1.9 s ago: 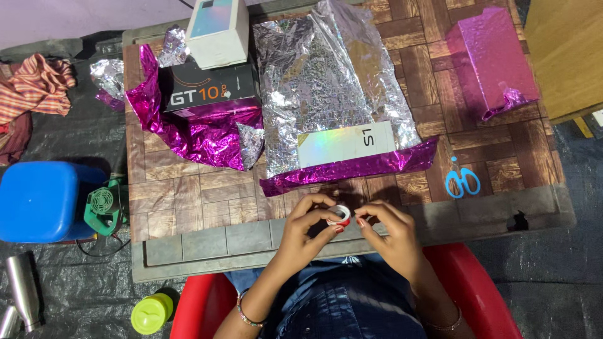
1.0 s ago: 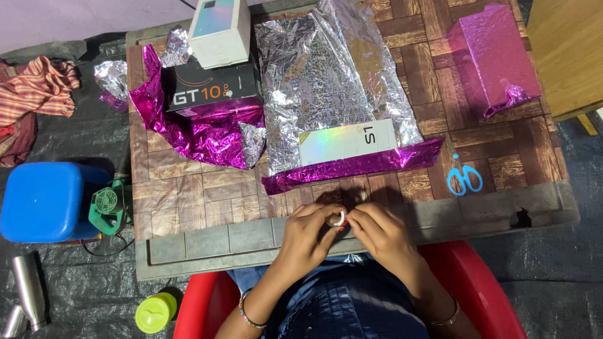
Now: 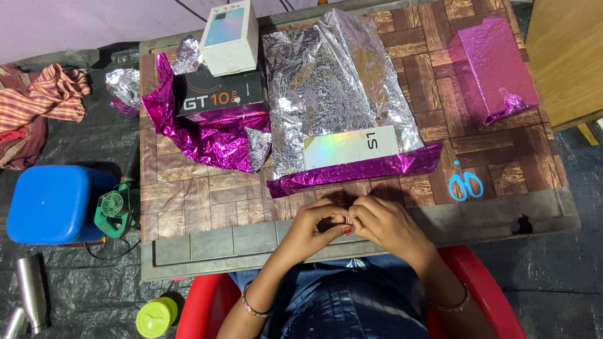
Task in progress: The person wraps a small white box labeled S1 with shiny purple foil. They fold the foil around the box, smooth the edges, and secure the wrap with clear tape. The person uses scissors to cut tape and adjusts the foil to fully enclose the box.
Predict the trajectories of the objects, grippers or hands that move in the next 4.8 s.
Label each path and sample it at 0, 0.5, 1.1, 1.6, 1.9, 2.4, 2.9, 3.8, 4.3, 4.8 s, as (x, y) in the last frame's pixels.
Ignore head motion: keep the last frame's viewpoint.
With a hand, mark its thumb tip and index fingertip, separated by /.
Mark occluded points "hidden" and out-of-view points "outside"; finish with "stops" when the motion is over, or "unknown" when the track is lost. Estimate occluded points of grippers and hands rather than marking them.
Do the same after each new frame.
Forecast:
small roll of clear tape: (345, 225) (345, 225) (346, 234) (345, 228) (351, 219) (355, 210) (358, 213) (351, 217) (359, 225) (366, 227)
blue-handled scissors: (463, 181) (463, 181) (463, 181) (463, 181) (461, 182) (428, 239) (402, 231) (455, 219) (485, 189) (485, 189)
left hand: (346, 229)/(348, 217) (348, 235)/(342, 213) (347, 245)/(355, 220) (346, 238)/(352, 214) (351, 232)/(358, 206) (348, 226)/(363, 197) (353, 231)/(374, 200) (352, 233)/(378, 199) (361, 242)/(387, 208) (366, 246)/(391, 218)
right hand: (352, 227)/(354, 215) (350, 227)/(354, 211) (357, 223)/(360, 212) (465, 191)/(474, 181) (460, 188)/(473, 181) (437, 259)/(427, 228) (403, 242)/(397, 219) (454, 228)/(455, 207) (402, 217)/(404, 203) (394, 223)/(393, 213)

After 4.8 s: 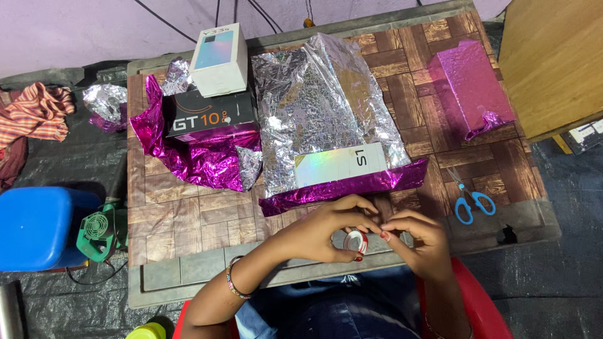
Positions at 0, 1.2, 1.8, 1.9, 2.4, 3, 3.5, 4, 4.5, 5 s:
small roll of clear tape: (356, 242) (329, 223) (462, 195) (460, 190) (453, 181) stops
purple and silver foil sheet: (330, 122) (330, 122) (330, 122) (330, 122) (327, 114) (328, 114) (322, 113) (324, 126) (323, 124) (320, 121)
left hand: (357, 261)/(381, 232) (336, 236)/(321, 185) (316, 212)/(305, 193) (298, 202)/(283, 179) (295, 194)/(286, 165) (290, 189)/(285, 165) (316, 188)/(297, 140) (316, 202)/(291, 156) stops
right hand: (384, 237)/(382, 226) (378, 242)/(384, 212) (449, 199)/(462, 180) (445, 196)/(459, 176) (332, 208)/(333, 183) (328, 213)/(336, 192) (341, 205)/(339, 190) (370, 199)/(383, 171) (344, 220)/(356, 182) (309, 234)/(326, 195)

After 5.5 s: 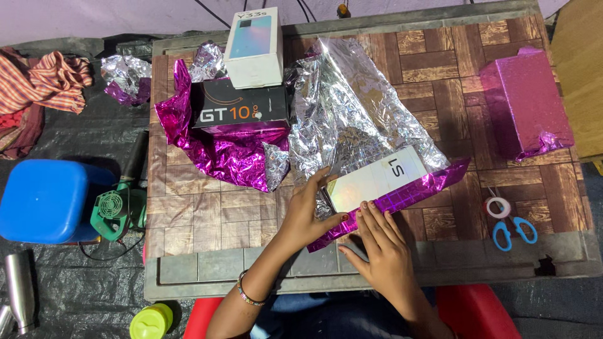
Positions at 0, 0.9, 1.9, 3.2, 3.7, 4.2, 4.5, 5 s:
left hand: (346, 217)/(328, 167) (348, 217)/(322, 164) (350, 220)/(348, 179) (352, 219)/(353, 182) (348, 218)/(342, 181) stops
right hand: (342, 247)/(360, 211) (347, 240)/(357, 212) (365, 183)/(361, 174) (359, 177)/(357, 174) (376, 201)/(375, 199) (362, 218)/(361, 210) stops

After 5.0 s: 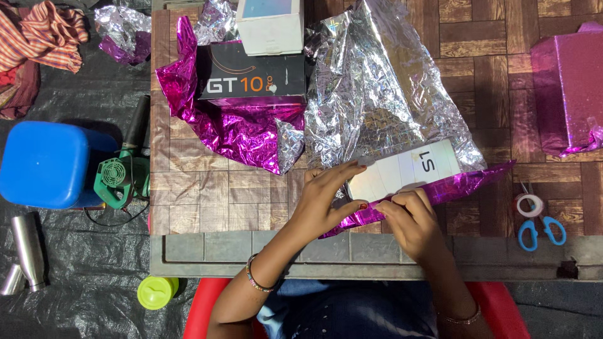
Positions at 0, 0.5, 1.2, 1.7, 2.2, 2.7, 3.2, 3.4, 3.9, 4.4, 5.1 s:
purple and silver foil sheet: (384, 111) (384, 112) (384, 111) (384, 111) (384, 112) (386, 112) (387, 111) (387, 111) (387, 111) (387, 111) (376, 135)
left hand: (365, 207)/(362, 167) (366, 207)/(363, 168) (366, 207)/(362, 167) (367, 206)/(362, 165) (366, 206)/(362, 165) (366, 206)/(360, 163) (366, 206)/(360, 163) (367, 206)/(360, 163) (366, 205)/(359, 161) (367, 205)/(359, 161) (378, 231)/(361, 188)
right hand: (382, 213)/(381, 203) (381, 214)/(380, 203) (383, 215)/(379, 207) (387, 223)/(380, 211) (388, 220)/(377, 203) (390, 220)/(378, 201) (387, 221)/(378, 202) (385, 220)/(377, 201) (382, 223)/(377, 201) (382, 222)/(378, 201) (429, 225)/(442, 202)

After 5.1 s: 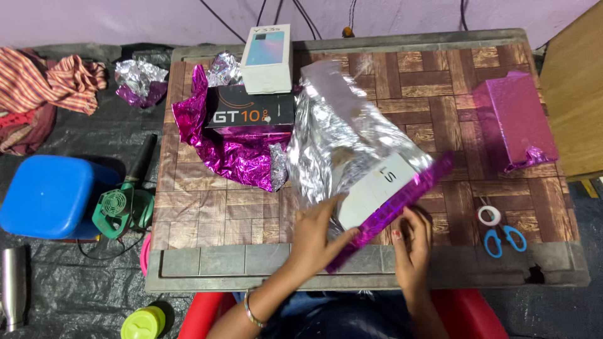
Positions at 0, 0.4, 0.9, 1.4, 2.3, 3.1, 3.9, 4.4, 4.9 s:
white S1 box: (375, 190) (375, 195) (382, 190) (395, 180) (397, 177) (393, 180) stops
purple and silver foil sheet: (351, 154) (338, 171) (343, 162) (361, 137) stops
left hand: (355, 232)/(339, 195) (359, 230)/(349, 205) (360, 222)/(352, 195) (363, 204)/(357, 166) (377, 221)/(358, 175) (358, 227)/(352, 202) (348, 226)/(348, 210) (367, 219)/(361, 200) (365, 218)/(360, 200)
right hand: (399, 231)/(408, 211) (383, 262)/(386, 228) (417, 212)/(421, 175) (370, 264)/(378, 215) (391, 243)/(406, 194) (377, 261)/(385, 214) (375, 259)/(383, 215) (372, 255)/(380, 215) (368, 239)/(381, 211)

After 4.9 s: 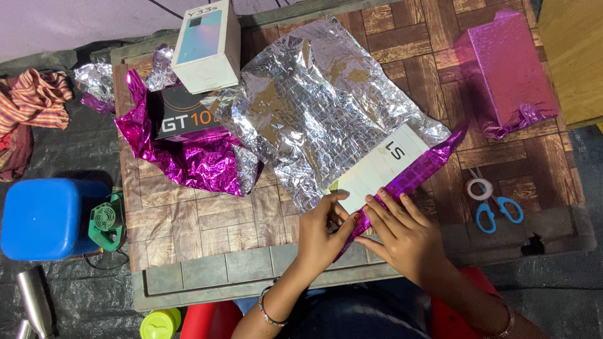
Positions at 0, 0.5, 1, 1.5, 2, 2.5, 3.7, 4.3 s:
right hand: (359, 239)/(369, 206) (379, 218)/(382, 197) (387, 228)/(369, 208) (387, 223)/(378, 206) (375, 223)/(372, 202) (384, 226)/(374, 204) (376, 226)/(371, 204) (377, 206)/(370, 197)

